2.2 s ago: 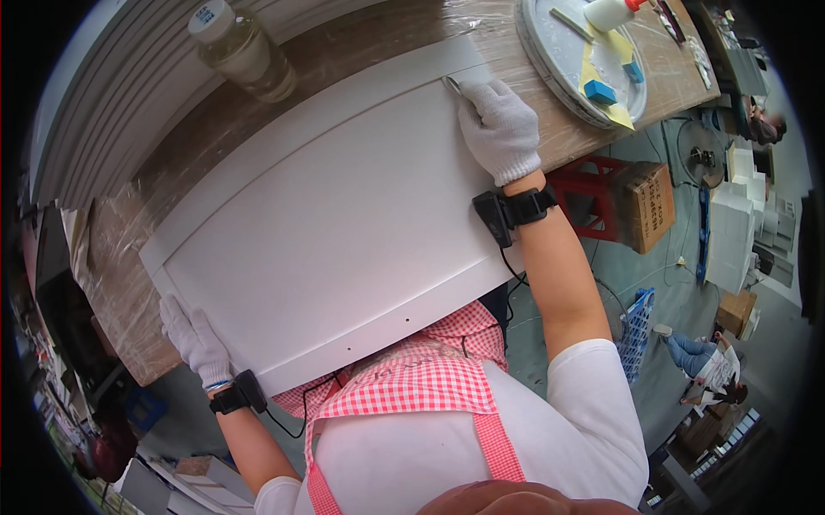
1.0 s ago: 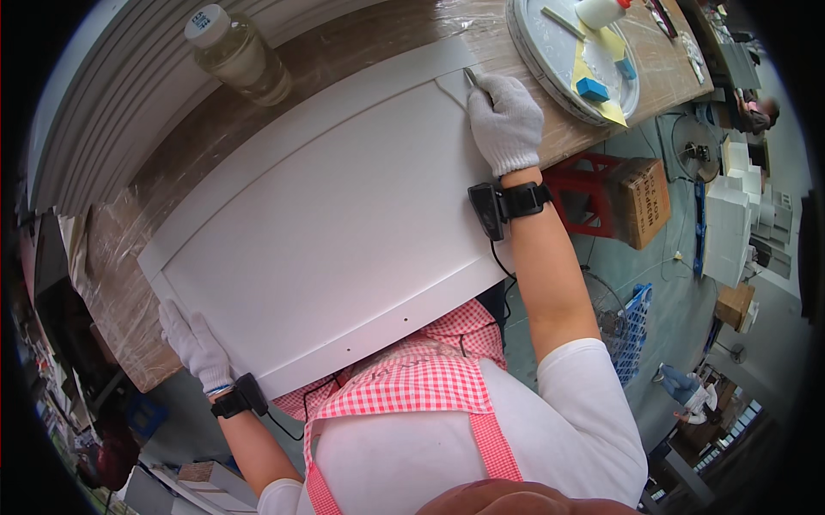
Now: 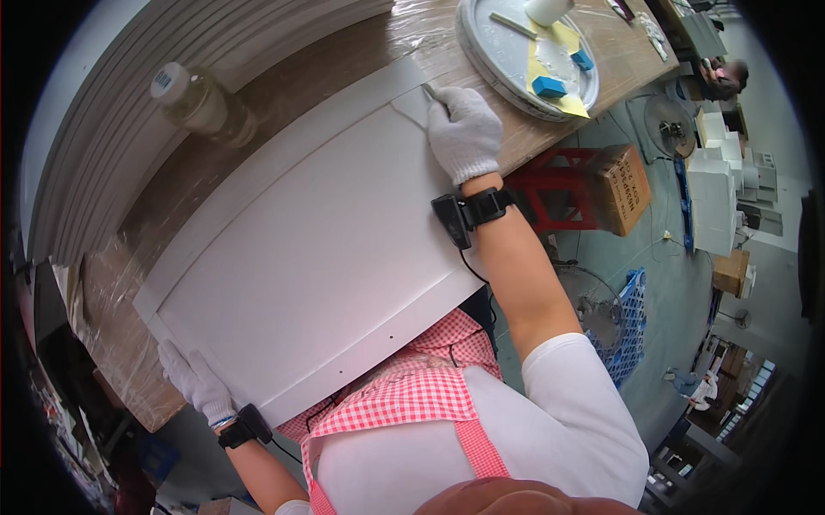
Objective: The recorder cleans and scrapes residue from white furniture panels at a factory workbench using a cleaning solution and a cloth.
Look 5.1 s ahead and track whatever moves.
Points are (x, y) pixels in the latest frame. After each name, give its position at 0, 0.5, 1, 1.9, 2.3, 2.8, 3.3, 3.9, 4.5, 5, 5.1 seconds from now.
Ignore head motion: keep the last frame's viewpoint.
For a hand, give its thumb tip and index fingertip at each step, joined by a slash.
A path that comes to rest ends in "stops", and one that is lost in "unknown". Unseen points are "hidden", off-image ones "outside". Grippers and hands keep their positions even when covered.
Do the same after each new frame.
small metal scraper blade: (429, 93) (391, 95) (414, 88) (409, 74) (403, 70) (406, 68) (389, 104) (385, 107) (389, 102) (387, 106) (392, 101)
right hand: (434, 101)/(435, 97) (407, 100)/(408, 93) (417, 98)/(419, 86) (412, 79)/(414, 74) (407, 76)/(408, 67) (409, 76)/(410, 69) (404, 112)/(398, 100) stops

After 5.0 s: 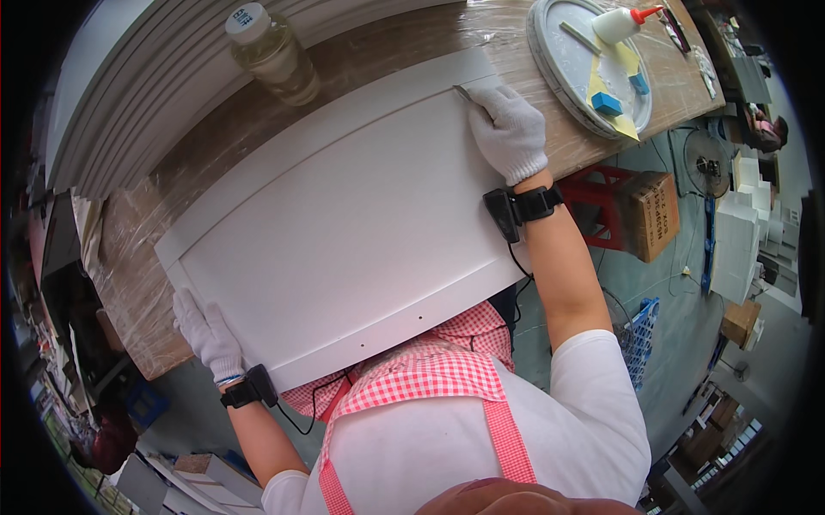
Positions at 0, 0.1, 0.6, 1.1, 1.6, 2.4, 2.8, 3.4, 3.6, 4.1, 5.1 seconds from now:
small metal scraper blade: (462, 91) (467, 87) (482, 87) (497, 84) (488, 83) (392, 100) (467, 66) (395, 111) (360, 127) (383, 120) (400, 154)
cream cloth rag: (88, 225) (88, 225) (88, 225) (88, 225) (88, 225) (88, 225) (88, 225) (88, 225) (88, 225) (88, 225) (137, 294)
right hand: (478, 103)/(470, 90) (478, 101)/(471, 90) (492, 98)/(491, 91) (502, 96)/(503, 89) (487, 99)/(487, 92) (400, 120)/(393, 105) (457, 80)/(458, 68) (406, 126)/(401, 112) (370, 144)/(364, 130) (390, 131)/(389, 121) (402, 168)/(403, 155)

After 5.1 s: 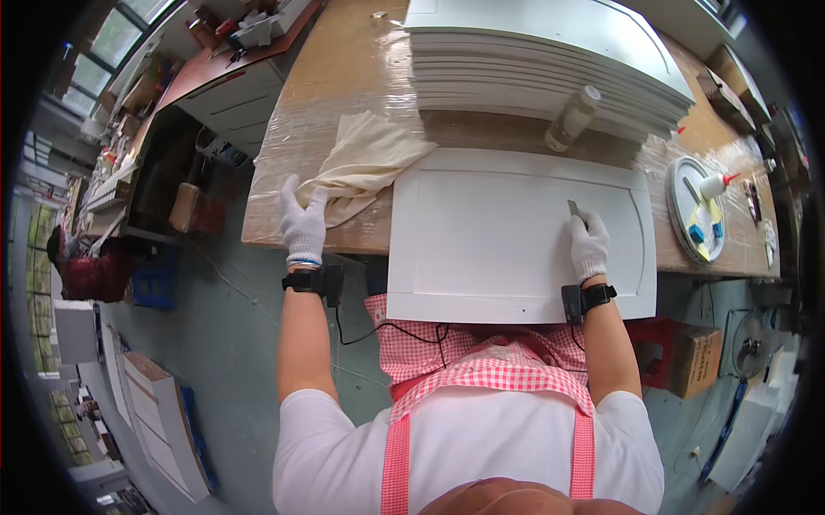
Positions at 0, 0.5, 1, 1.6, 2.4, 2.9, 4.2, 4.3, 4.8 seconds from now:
small metal scraper blade: (574, 209) (646, 238) (616, 190) (619, 188) (631, 187) (631, 185) hidden hidden (640, 195)
cream cloth rag: (365, 160) (440, 200) (463, 231) stops
left hand: (317, 190)/(301, 183) (409, 219)/(400, 211) (400, 240)/(390, 208) (413, 245)/(393, 208) (429, 240)/(415, 208) stops
right hand: (573, 216)/(573, 211) (641, 244)/(641, 241) (619, 197)/(621, 188) (618, 193)/(621, 181) (628, 190)/(633, 179) (628, 187)/(632, 178) (644, 206)/(647, 205) (652, 213)/(653, 212) (634, 195)/(637, 191)

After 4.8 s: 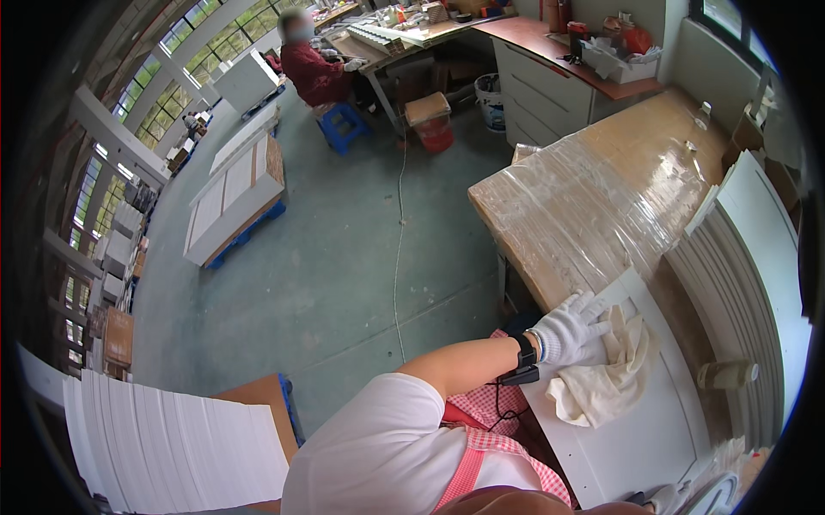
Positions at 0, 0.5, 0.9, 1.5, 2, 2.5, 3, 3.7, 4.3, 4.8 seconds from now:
small metal scraper blade: (687, 482) hidden hidden hidden hidden hidden (688, 448) (696, 469) (695, 472) (626, 435)
left hand: (591, 350)/(607, 326) (590, 350)/(607, 324) (593, 349)/(607, 324) (593, 348)/(608, 323) (593, 348)/(606, 324) (590, 343)/(603, 319) (585, 343)/(601, 318) (576, 329)/(594, 308) (575, 326)/(592, 305) (565, 320)/(586, 303)
right hand: (686, 477)/(689, 477) (687, 481)/(691, 479) (696, 459)/(714, 454) (702, 467)/(710, 467) (701, 459)/(713, 455) (712, 443)/(721, 439) (684, 456)/(692, 449) (689, 465)/(694, 462) (688, 476)/(693, 473) (612, 453)/(621, 440)

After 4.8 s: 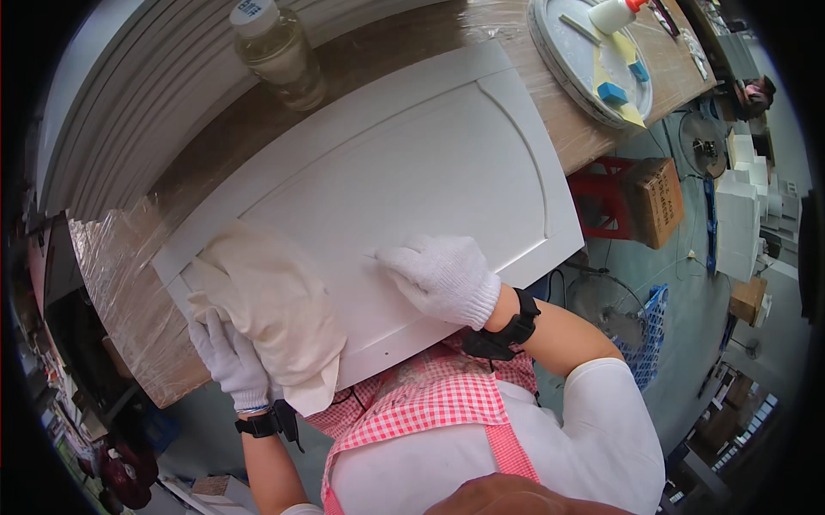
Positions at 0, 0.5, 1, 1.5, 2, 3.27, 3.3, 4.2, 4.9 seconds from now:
small metal scraper blade: (374, 255) (583, 210) (556, 218) (547, 221) (556, 216) (570, 221) (570, 221) (564, 224) (563, 225)
left hand: (234, 333)/(210, 313) (222, 323)/(200, 301) (213, 320)/(190, 299) unknown
right hand: (399, 279)/(381, 263) (586, 227)/(590, 213) (561, 236)/(565, 218) (555, 233)/(559, 219) (555, 232)/(558, 217) (571, 235)/(577, 221) (570, 235)/(575, 222) stops

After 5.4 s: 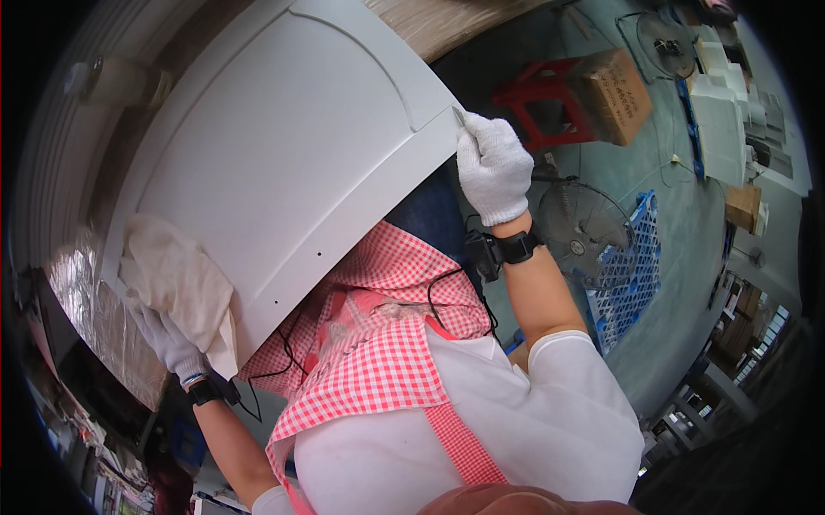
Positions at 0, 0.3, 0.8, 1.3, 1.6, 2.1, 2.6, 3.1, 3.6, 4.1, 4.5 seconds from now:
small metal scraper blade: (459, 116) (450, 115) (438, 124) (434, 131) (429, 135) (455, 118) (467, 110) (434, 127) (471, 99) (358, 179) (514, 77)
left hand: (162, 314)/(142, 303) (159, 314)/(141, 302) (160, 313)/(142, 302) (161, 314)/(141, 302) (161, 314)/(141, 302) (161, 315)/(141, 303) (162, 315)/(141, 303) (161, 314)/(143, 303) (162, 312)/(142, 302) (169, 297)/(147, 286) (170, 315)/(150, 303)
right hand: (467, 132)/(465, 117) (458, 132)/(457, 114) (451, 138)/(449, 121) (446, 145)/(446, 131) (448, 144)/(446, 131) (470, 127)/(470, 115) (474, 126)/(473, 115) (446, 141)/(444, 127) (473, 118)/(475, 108) (389, 182)/(376, 171) (510, 94)/(511, 86)

